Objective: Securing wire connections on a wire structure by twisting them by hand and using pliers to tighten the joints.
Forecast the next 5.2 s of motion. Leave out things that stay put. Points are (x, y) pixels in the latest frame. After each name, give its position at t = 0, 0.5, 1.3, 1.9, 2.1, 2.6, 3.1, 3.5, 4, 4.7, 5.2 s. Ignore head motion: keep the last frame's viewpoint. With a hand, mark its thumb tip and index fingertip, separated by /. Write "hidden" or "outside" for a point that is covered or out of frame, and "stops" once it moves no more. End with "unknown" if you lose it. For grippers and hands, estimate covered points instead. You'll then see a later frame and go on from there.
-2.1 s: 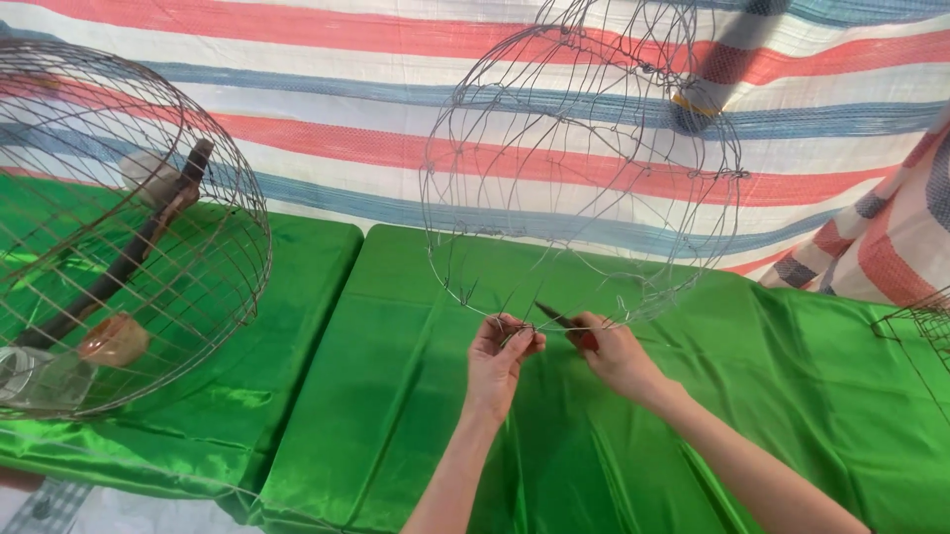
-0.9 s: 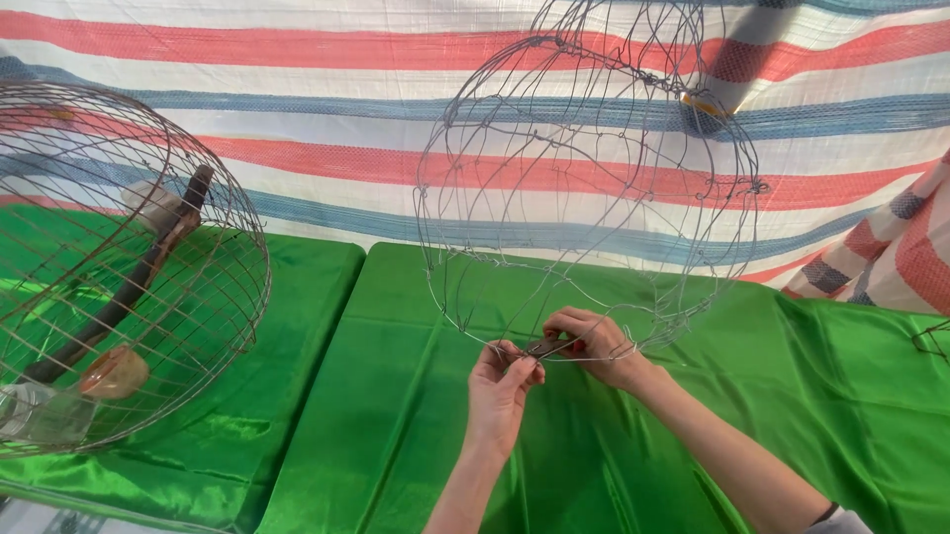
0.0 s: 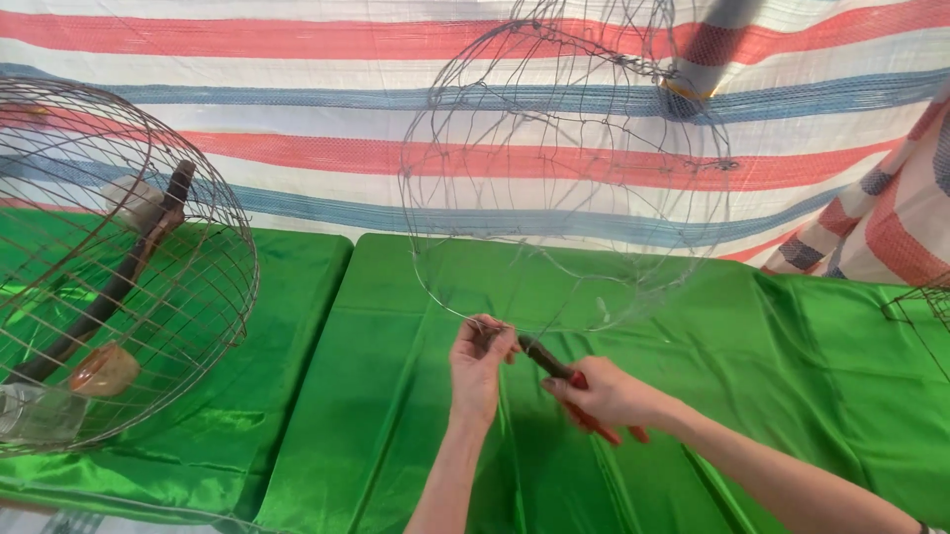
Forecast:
red-handled pliers: (576, 389) (604, 430) (729, 414) stops
unfinished silver wire cage frame: (566, 175) (566, 177) (561, 178) (566, 184) (563, 188) (564, 189) (572, 190) (582, 185) (585, 179) (581, 176) (575, 175)
left hand: (514, 334)/(502, 327) (521, 340)/(504, 326) (519, 354)/(515, 330) (534, 361)/(532, 354) (534, 358)/(538, 359) (536, 352)/(545, 358) (533, 352)/(546, 358) (539, 347)/(529, 344) (553, 339)/(545, 315) (557, 338)/(547, 327) (552, 331)/(544, 324)
right hand: (545, 386)/(575, 417) (573, 414)/(584, 447) (611, 402)/(610, 371) (565, 340)/(542, 335) (562, 345)/(542, 344) (553, 346)/(540, 338) (542, 363)/(532, 350) (542, 347)/(529, 343) (536, 335)/(525, 330) (539, 339)/(547, 298) (614, 356)/(606, 332)

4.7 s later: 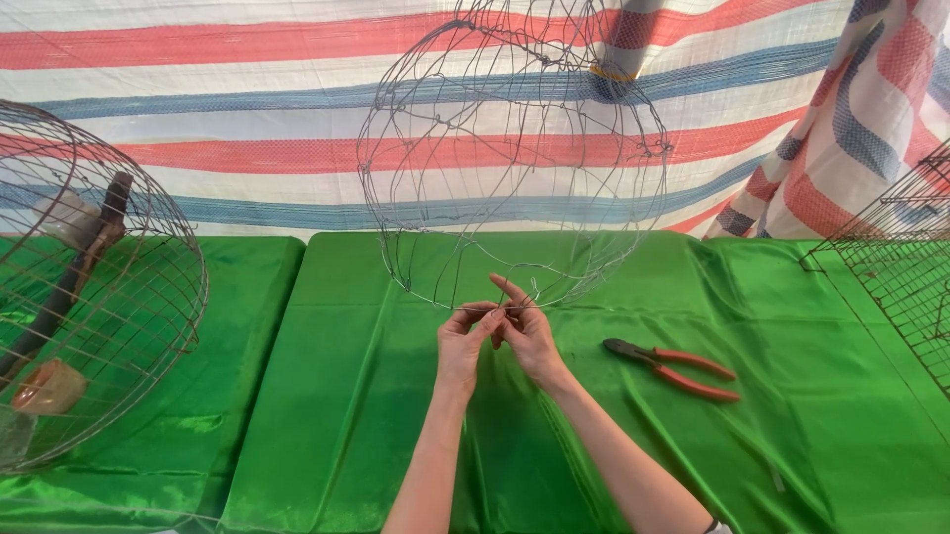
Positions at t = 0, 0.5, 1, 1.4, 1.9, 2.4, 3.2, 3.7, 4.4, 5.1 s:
right hand: (489, 316)/(494, 277) (561, 326)/(554, 305) (574, 300)/(579, 276) (593, 279)/(582, 278) (611, 272)/(611, 252) (601, 267)/(609, 252) (536, 286)/(534, 245) (513, 306)/(498, 244) (522, 306)/(497, 247) (645, 97)/(653, 81)

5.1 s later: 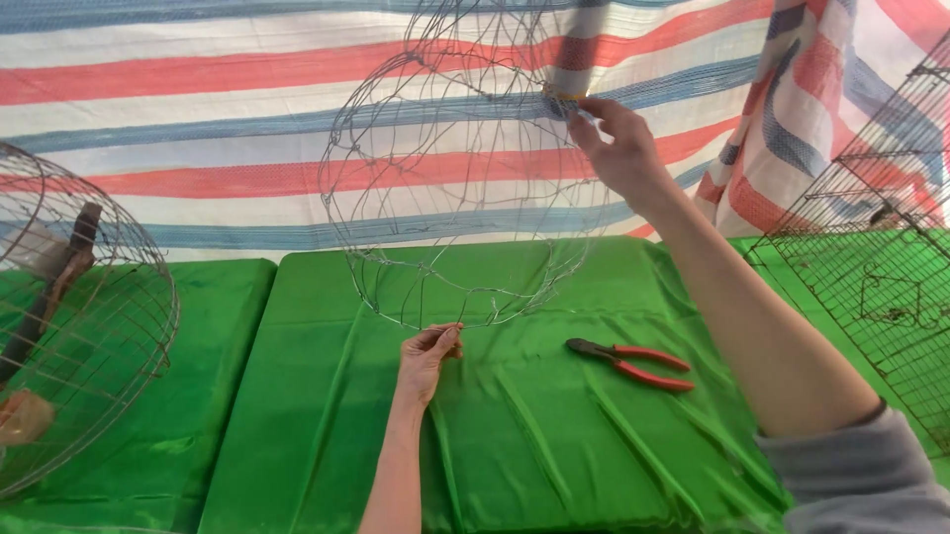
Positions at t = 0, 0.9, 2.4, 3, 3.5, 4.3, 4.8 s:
unfinished silver wire cage frame: (469, 178) (452, 182) (426, 241) (444, 200) (449, 184) (444, 185) (441, 187)
left hand: (456, 333)/(457, 329) (455, 339)/(458, 331) (461, 413)/(465, 407) (444, 358)/(446, 349) (441, 328)/(444, 322) (452, 333)/(453, 326) (451, 332)/(454, 326)
right hand: (568, 115)/(576, 100) (466, 118)/(507, 58) (442, 147)/(453, 89) (647, 270)/(629, 260) (568, 252)/(561, 218) (566, 245)/(564, 242) (615, 245)/(616, 241)

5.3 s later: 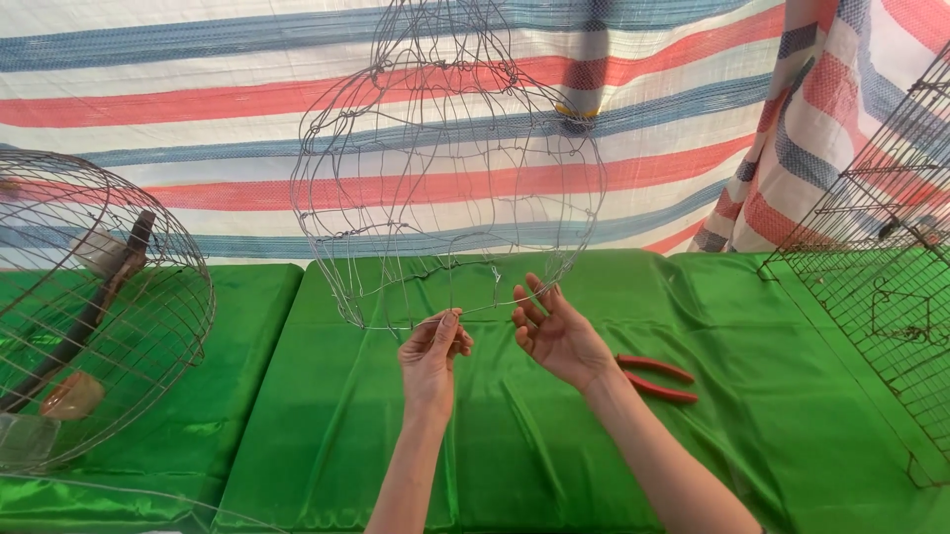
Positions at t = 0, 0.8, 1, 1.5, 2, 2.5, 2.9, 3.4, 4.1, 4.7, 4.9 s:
left hand: (455, 318)/(458, 315) (463, 319)/(464, 314) (463, 318)/(464, 317) (465, 332)/(465, 316) (464, 326)/(457, 315) (463, 329)/(457, 316) (463, 332)/(461, 328) (461, 334)/(472, 355) (465, 327)/(463, 347) (461, 327)/(459, 335) (461, 328)/(462, 332)
right hand: (554, 291)/(530, 280) (489, 313)/(472, 296) (467, 308)/(459, 301) (476, 307)/(463, 303) (476, 306)/(464, 300) (464, 317)/(462, 307) (458, 322)/(457, 313) (461, 318)/(453, 320) (468, 318)/(462, 320) (466, 327)/(460, 329) (468, 327)/(461, 328)

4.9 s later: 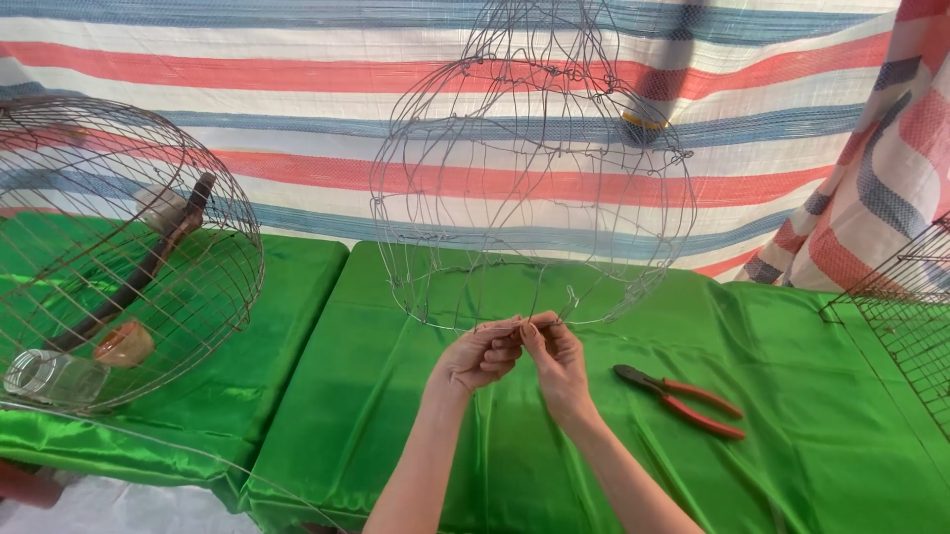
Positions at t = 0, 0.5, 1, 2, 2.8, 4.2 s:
left hand: (516, 327)/(517, 332) (510, 339)/(521, 341) (507, 322)/(518, 335) (515, 344)/(526, 322) (519, 344)/(532, 314) (507, 347)/(514, 312)
right hand: (528, 328)/(521, 327) (525, 326)/(519, 328) (520, 332)/(513, 332) (535, 340)/(527, 347) (533, 337)/(519, 350) (536, 331)/(520, 344)

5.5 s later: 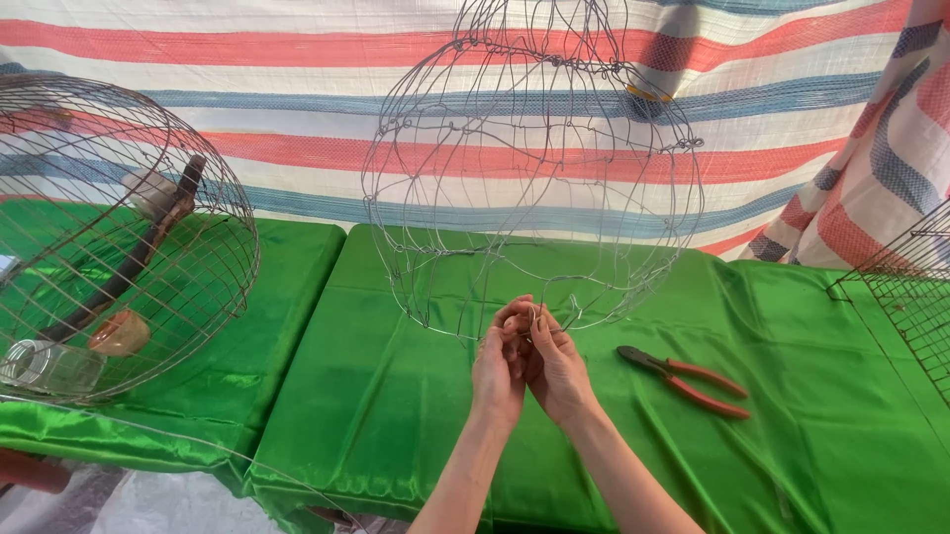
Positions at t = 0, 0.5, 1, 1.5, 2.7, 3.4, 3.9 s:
left hand: (515, 328)/(532, 294) (517, 329)/(533, 301) (514, 328)/(533, 300) (510, 333)/(530, 306) (481, 314)/(528, 306) (494, 308)/(540, 304) (499, 308)/(536, 299)
right hand: (537, 318)/(517, 310) (538, 318)/(509, 314) (537, 317)/(508, 323) (536, 317)/(516, 326) (527, 331)/(500, 317) (540, 320)/(520, 333) (541, 317)/(511, 321)

